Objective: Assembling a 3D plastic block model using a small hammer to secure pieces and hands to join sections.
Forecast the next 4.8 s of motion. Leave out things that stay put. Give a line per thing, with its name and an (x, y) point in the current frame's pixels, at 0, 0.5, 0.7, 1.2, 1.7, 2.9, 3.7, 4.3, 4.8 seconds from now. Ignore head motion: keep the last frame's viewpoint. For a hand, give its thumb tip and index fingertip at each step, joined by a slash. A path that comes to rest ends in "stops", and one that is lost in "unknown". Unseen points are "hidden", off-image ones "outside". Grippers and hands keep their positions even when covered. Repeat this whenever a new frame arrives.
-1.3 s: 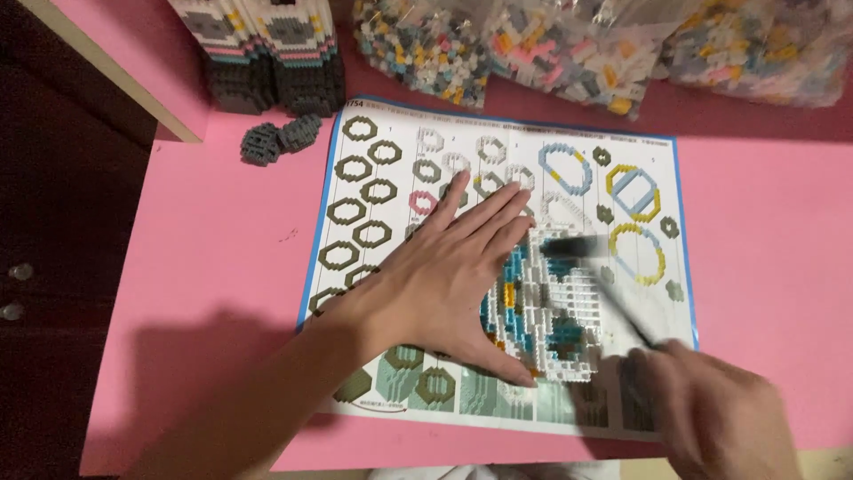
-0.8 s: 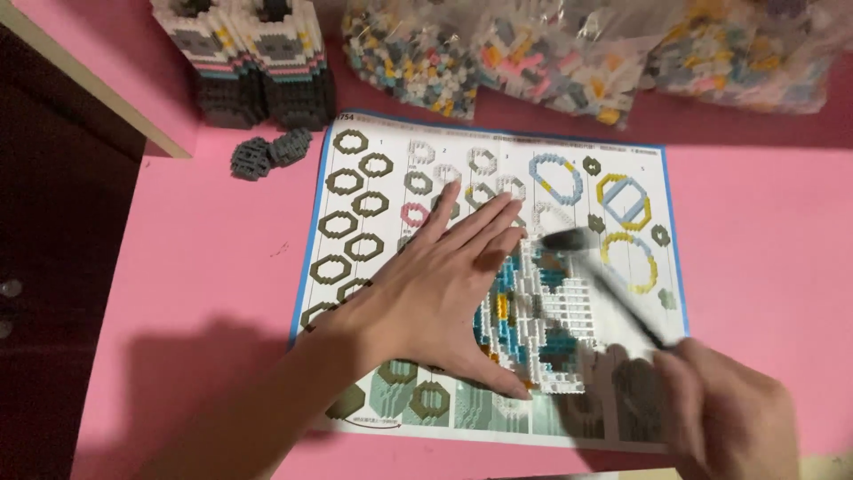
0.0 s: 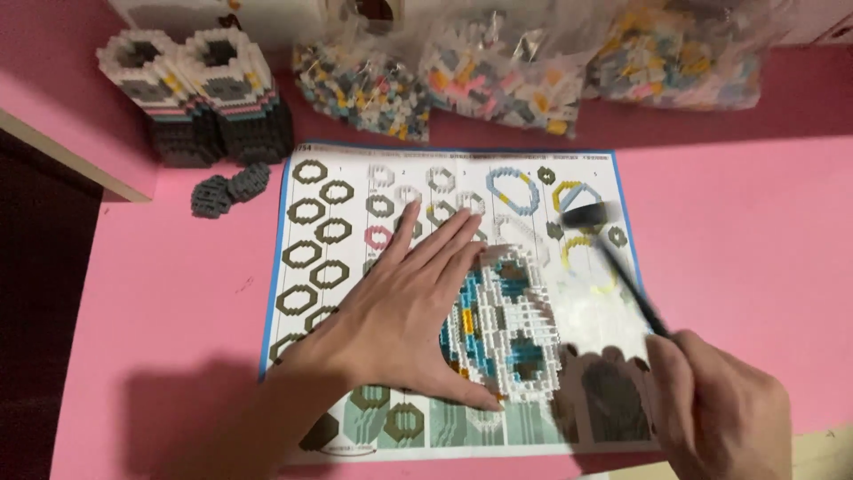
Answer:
small black hammer: (624, 275) (586, 307) (589, 323) (557, 319) (550, 318) (669, 250) (599, 237) stops
white, blue and yellow oval block section: (501, 327) (501, 319) (500, 321) (499, 321) (498, 319) (506, 297) (536, 334) (539, 314) (520, 299)
left hand: (499, 408)/(487, 229) (499, 407)/(488, 231) (499, 408)/(487, 234) (501, 405)/(486, 232) (501, 408)/(485, 232) (491, 371)/(499, 225) (466, 251)/(532, 325) (514, 361)/(521, 284) (528, 348)/(516, 297)
right hand: (649, 342)/(659, 388) (640, 378)/(658, 430) (650, 392)/(672, 456) (604, 374)/(631, 429) (596, 387)/(608, 444) (688, 310)/(692, 357) (594, 394)/(582, 318) (600, 363)/(577, 317) (566, 360)/(557, 303)

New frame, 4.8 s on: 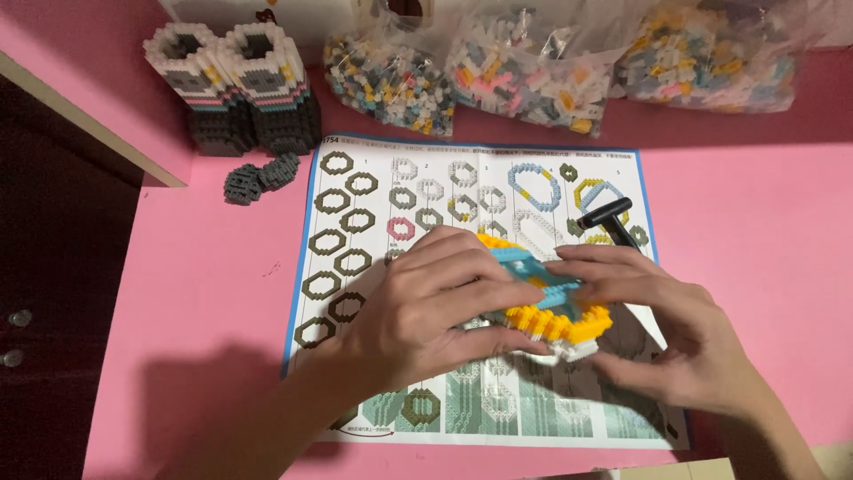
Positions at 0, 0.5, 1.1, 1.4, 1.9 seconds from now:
left hand: (548, 348)/(537, 297) (544, 361)/(524, 266) (546, 329)/(527, 254) (549, 336)/(523, 252) (545, 329)/(518, 261)
right hand: (584, 363)/(577, 306) (610, 361)/(606, 305) (576, 342)/(583, 274) (572, 321)/(570, 277) (605, 328)/(611, 278)

